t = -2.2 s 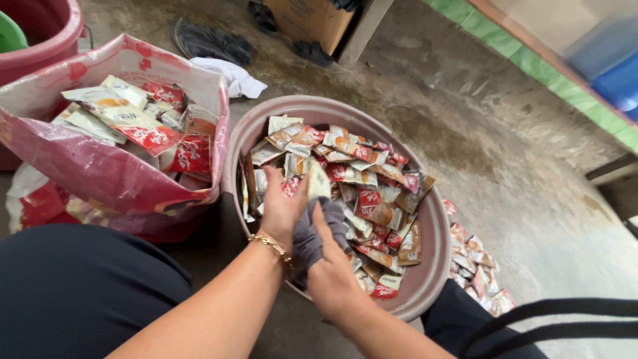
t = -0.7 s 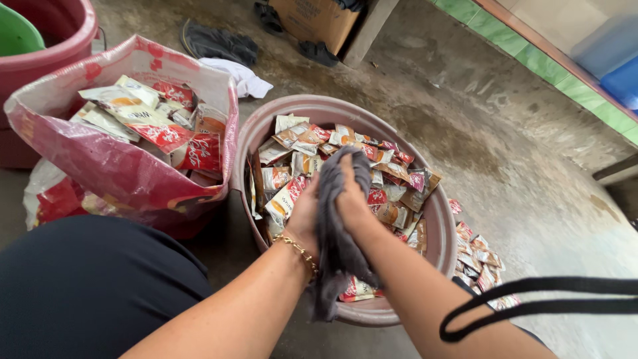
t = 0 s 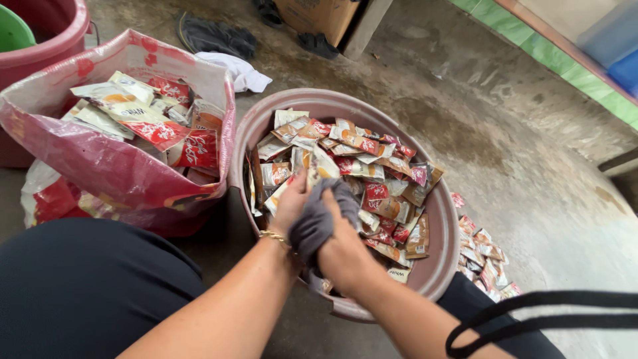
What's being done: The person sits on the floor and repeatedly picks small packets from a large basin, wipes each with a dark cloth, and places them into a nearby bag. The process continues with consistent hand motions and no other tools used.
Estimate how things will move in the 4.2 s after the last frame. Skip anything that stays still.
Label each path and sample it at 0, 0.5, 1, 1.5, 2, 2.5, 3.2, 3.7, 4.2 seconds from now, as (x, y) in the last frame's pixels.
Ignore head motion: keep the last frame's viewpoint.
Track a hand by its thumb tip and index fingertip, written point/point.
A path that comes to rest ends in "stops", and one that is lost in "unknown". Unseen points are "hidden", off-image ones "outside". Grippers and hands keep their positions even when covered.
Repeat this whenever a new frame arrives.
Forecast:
dark gray cloth: (319, 219) (358, 199) (365, 209) (296, 211) (343, 227) (319, 242) (306, 237) (350, 242) (342, 227)
red and white coffee packet: (321, 168) (338, 210) (342, 202) (249, 130) (169, 120) stops
red and white coffee packet: (278, 195) (278, 195) (278, 195) (288, 195) (296, 195) (301, 195) (300, 192) (338, 184) (361, 172)
left hand: (313, 162)/(345, 177) (324, 154)/(366, 170) (345, 190)/(349, 192) (250, 158)/(199, 150) (284, 172)/(269, 163) (284, 203)/(298, 205) (282, 191)/(298, 195) (321, 172)/(344, 173) (339, 176)/(371, 184)
right hand: (325, 210)/(325, 184) (360, 169)/(355, 163) (362, 174)/(353, 186) (286, 144)/(271, 149) (377, 192)/(362, 204) (321, 218)/(310, 223) (308, 220)/(295, 219) (356, 244)/(356, 206) (339, 224)/(341, 199)

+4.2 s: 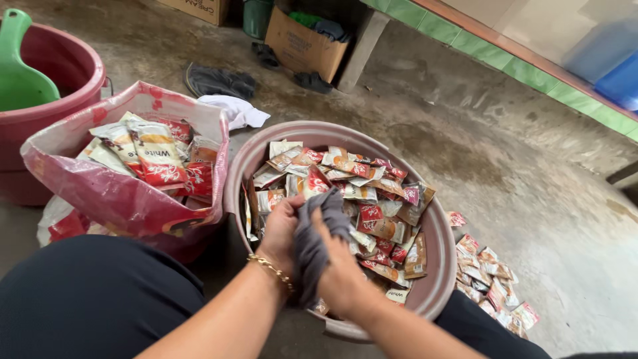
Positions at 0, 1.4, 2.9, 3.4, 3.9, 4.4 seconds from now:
dark gray cloth: (317, 239) (329, 249) (324, 254) (338, 242) (294, 244) (284, 243)
red and white coffee packet: (316, 185) (304, 182) (302, 185) (299, 186) (270, 188) (261, 193)
left hand: (308, 192)/(336, 196) (292, 169)/(303, 162) (291, 167)/(303, 163) (288, 171)/(301, 163) (257, 177)/(307, 183) (231, 179)/(281, 180)
right hand: (314, 237)/(314, 213) (352, 207)/(332, 207) (345, 217)/(330, 217) (358, 213)/(360, 188) (288, 203)/(287, 191) (284, 224)/(278, 221)

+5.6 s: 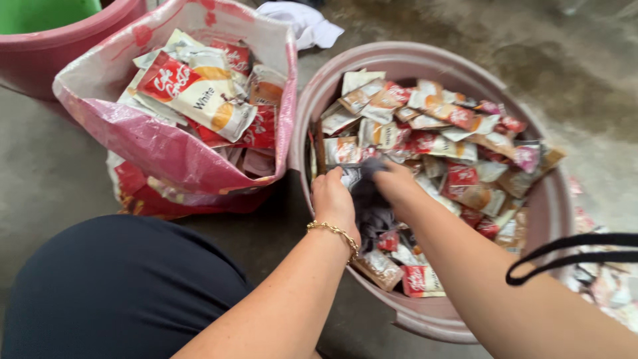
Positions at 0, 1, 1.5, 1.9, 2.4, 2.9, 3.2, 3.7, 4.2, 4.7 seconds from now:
dark gray cloth: (369, 199) (395, 270) (504, 245) (513, 300) (486, 310) (455, 291) (457, 263) (446, 216) (474, 248) (418, 279)
red and brown coffee packet: hidden (401, 194) (512, 178) (486, 161) (470, 187) (457, 214) (429, 220) (437, 250) (455, 264) (399, 164)
left hand: (334, 167)/(339, 169) (395, 146)/(426, 163) (510, 155)/(553, 190) (475, 131)/(539, 171) (453, 161)/(505, 172) (436, 178)/(467, 191) (427, 166)/(467, 190) (407, 167)/(473, 191) (420, 174)/(503, 207) (397, 174)/(409, 178)
right hand: (374, 174)/(368, 168) (404, 232)/(388, 227) (530, 234)/(543, 177) (549, 304)/(530, 206) (513, 300)/(515, 225) (469, 245)/(438, 231) (471, 225)/(452, 220) (443, 193)/(458, 149) (471, 169)/(480, 133) (422, 246)/(405, 226)

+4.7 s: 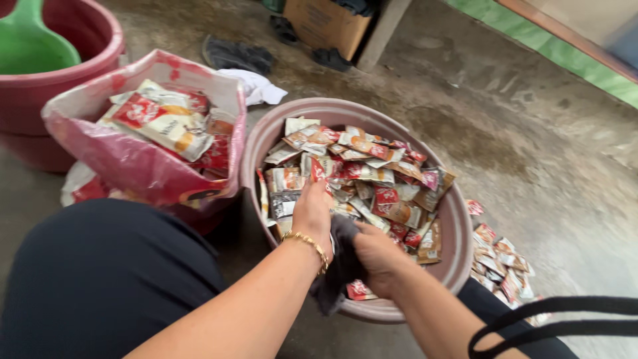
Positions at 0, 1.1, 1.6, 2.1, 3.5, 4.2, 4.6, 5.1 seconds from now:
dark gray cloth: (339, 259) (343, 220) (322, 219) (330, 231) (324, 242) (351, 244) (348, 207) (312, 198)
red and brown coffee packet: (319, 175) (202, 117) stops
red and white coffee packet: (263, 194) (263, 194) (263, 194) (315, 196) (329, 186) (319, 182) (325, 169) (273, 161)
left hand: (317, 181)/(328, 184) (273, 188)/(274, 194) (264, 190)/(265, 195) (294, 171)/(311, 173) (279, 162)/(323, 161) (312, 157)/(330, 153) (337, 167)/(357, 179) (249, 155)/(264, 154)
right hand: (338, 231)/(327, 219) (367, 188)/(364, 176) (263, 217)/(274, 222) (328, 203)/(314, 211) (338, 226)/(344, 191) (375, 195)/(359, 200) (342, 200)/(354, 165) (316, 170)/(302, 152)

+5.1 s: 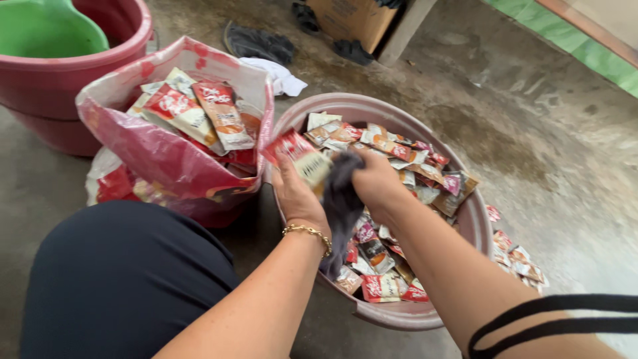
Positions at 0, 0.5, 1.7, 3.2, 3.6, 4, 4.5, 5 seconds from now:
dark gray cloth: (341, 204) (350, 195) (366, 248) (386, 220) (402, 207) (390, 206) (400, 226) (400, 249)
red and white coffee packet: (301, 162) (219, 133) stops
black coffee packet: hidden hidden (351, 225) (381, 240) (400, 232) (372, 224) (385, 199) (389, 244)
left hand: (280, 156)/(293, 154) (318, 173)/(320, 174) (326, 196)/(332, 204) (378, 193)/(408, 207) (379, 187)/(409, 190) (359, 170)/(400, 176) (342, 170)/(362, 184) (380, 189)/(405, 206)
right hand: (347, 175)/(333, 155) (374, 170)/(361, 169) (388, 223)/(381, 212) (398, 193)/(379, 206) (411, 176)/(385, 197) (387, 178)/(382, 174) (426, 187)/(422, 173) (406, 174)/(375, 204)

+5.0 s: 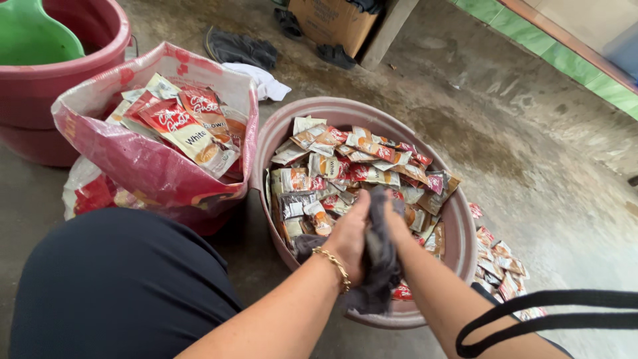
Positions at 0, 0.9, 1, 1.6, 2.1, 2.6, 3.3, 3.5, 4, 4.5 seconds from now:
dark gray cloth: (379, 249) (375, 245) (357, 222) (322, 232) (295, 159) (394, 220) (363, 255) (362, 257) (359, 253) (353, 246)
black coffee packet: (369, 244) (371, 245) (355, 236) (323, 206) (233, 88) (133, 121) stops
left hand: (357, 190)/(383, 206) (341, 188)/(376, 198) (321, 176)/(360, 190) (283, 152)/(305, 164) (263, 179)/(277, 182) (299, 198)/(311, 202) (309, 208)/(311, 212) (306, 208)/(309, 213) stops
right hand: (382, 174)/(353, 205) (372, 180)/(353, 205) (361, 191)/(343, 208) (329, 226)/(315, 199) (319, 117)/(311, 111) (459, 176)/(442, 181) (331, 289)/(345, 275) (330, 292)/(341, 286) (323, 283)/(335, 281) (307, 262)/(314, 262)

